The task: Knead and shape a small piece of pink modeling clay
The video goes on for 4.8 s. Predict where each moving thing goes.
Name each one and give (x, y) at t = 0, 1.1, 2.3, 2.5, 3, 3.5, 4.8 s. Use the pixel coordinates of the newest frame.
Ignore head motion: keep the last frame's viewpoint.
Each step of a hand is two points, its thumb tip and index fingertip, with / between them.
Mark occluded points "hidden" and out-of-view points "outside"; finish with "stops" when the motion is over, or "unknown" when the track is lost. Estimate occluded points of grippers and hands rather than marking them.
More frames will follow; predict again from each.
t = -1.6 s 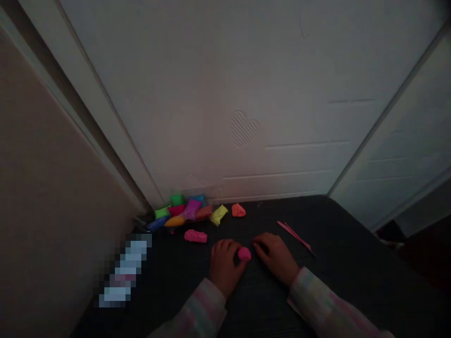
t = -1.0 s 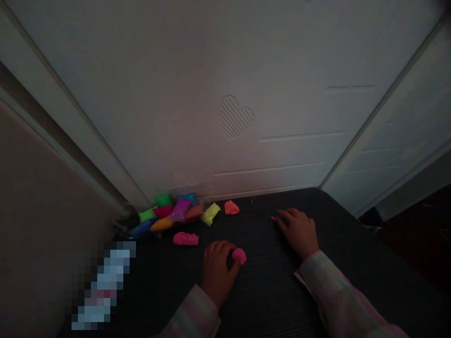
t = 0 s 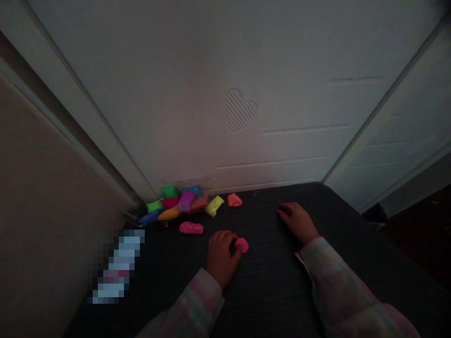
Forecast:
pink plastic clay knife: hidden (281, 217) (296, 222) stops
left hand: (240, 245)/(241, 241) (239, 245)/(240, 241) (239, 244)/(241, 241) (237, 245)/(241, 241) (164, 232)/(166, 230) (168, 227)/(167, 226) (165, 228)/(164, 229)
right hand: (280, 210)/(280, 207) (285, 207)/(284, 210) (243, 242)/(242, 247) (241, 243)/(239, 252) (248, 236)/(242, 235) (246, 239)/(241, 239) (246, 240)/(241, 241)

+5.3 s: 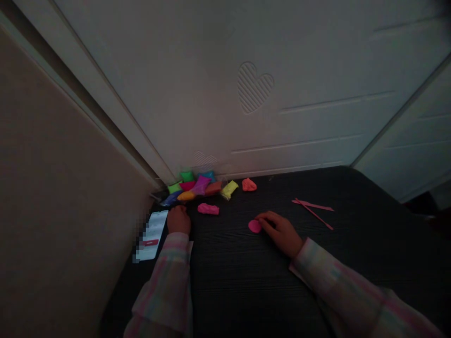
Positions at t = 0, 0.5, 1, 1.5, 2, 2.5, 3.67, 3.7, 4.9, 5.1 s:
oblong pink clay lump: (209, 208) (209, 208) (209, 208) (209, 208) (209, 208) (209, 208) (208, 216) (208, 216) (247, 231) (246, 233)
left hand: (183, 210)/(185, 210) (190, 212)/(190, 211) (191, 211)/(192, 210) (191, 212)/(190, 210) (190, 212)/(189, 210) (189, 211)/(191, 208) (203, 221)/(204, 207) (203, 222)/(204, 206) (247, 241)/(251, 223) (248, 240)/(252, 226)
right hand: (260, 221)/(255, 220) (260, 221)/(254, 221) (260, 221)/(254, 221) (260, 221)/(254, 221) (260, 221)/(254, 222) (260, 221)/(254, 221) (257, 232)/(251, 221) (257, 232)/(251, 220) (255, 236)/(251, 228) (254, 235)/(249, 231)

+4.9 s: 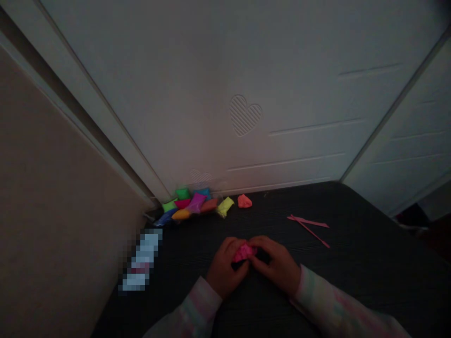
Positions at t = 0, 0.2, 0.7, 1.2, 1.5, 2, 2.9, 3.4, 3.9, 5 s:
oblong pink clay lump: (244, 253) (243, 255) (243, 255) (243, 255) (242, 255) (241, 258) (241, 254) (235, 249) (205, 237) hidden
left hand: (244, 263)/(248, 244) (245, 262)/(249, 246) (246, 261)/(252, 256) (247, 259)/(247, 251) (248, 257)/(248, 248) (253, 261)/(252, 257) (248, 256)/(248, 240) (241, 250)/(244, 246) (213, 229)/(210, 232) (216, 220)/(215, 232)
right hand: (252, 257)/(247, 249) (251, 257)/(246, 252) (251, 255)/(247, 254) (253, 247)/(247, 241) (251, 259)/(246, 253) (254, 254)/(252, 252) (252, 253)/(250, 249) (252, 263)/(240, 255) (259, 243)/(252, 243) (256, 248)/(251, 243)

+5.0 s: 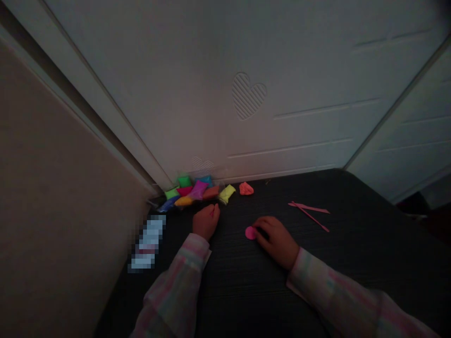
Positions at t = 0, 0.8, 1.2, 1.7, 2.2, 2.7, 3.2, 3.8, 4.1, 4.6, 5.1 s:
left hand: (218, 207)/(216, 217) (224, 214)/(224, 205) (254, 235)/(256, 229) (253, 235)/(251, 227) (251, 233)/(250, 229) (254, 236)/(252, 231) (252, 232)/(253, 231) stops
right hand: (256, 232)/(252, 228) (251, 232)/(252, 227) (253, 235)/(254, 221) (253, 234)/(252, 231) (253, 234)/(253, 229) (254, 233)/(251, 233) (253, 234)/(252, 236) (252, 237)/(252, 242) (253, 236)/(254, 240) (253, 239)/(251, 242) (254, 235)/(253, 239)

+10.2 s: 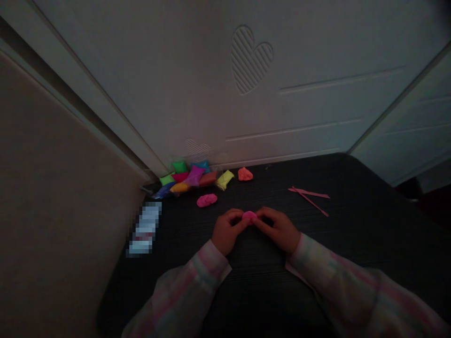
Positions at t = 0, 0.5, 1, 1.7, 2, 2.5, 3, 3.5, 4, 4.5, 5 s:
small pink clay disc: (249, 217) (249, 219) (249, 219) (250, 221) (251, 219) (253, 223) (252, 227) (253, 228) (248, 223) (250, 221) (253, 221)
left hand: (250, 220)/(251, 221) (249, 218)/(251, 222) (251, 220)/(253, 217) (250, 219)/(250, 220) (249, 219)/(250, 214) (254, 223)/(256, 220) (257, 228)/(262, 229) (257, 228)/(263, 230) (254, 225)/(250, 220) (248, 217)/(248, 215) (251, 219)/(252, 217)
right hand: (253, 221)/(252, 222) (253, 221)/(250, 224) (252, 223)/(253, 227) (255, 222)/(253, 224) (252, 232)/(248, 213) (250, 236)/(247, 216) (249, 241)/(245, 220) (249, 239)/(246, 224) (255, 224)/(250, 215) (255, 219)/(252, 218) (255, 219)/(253, 220)

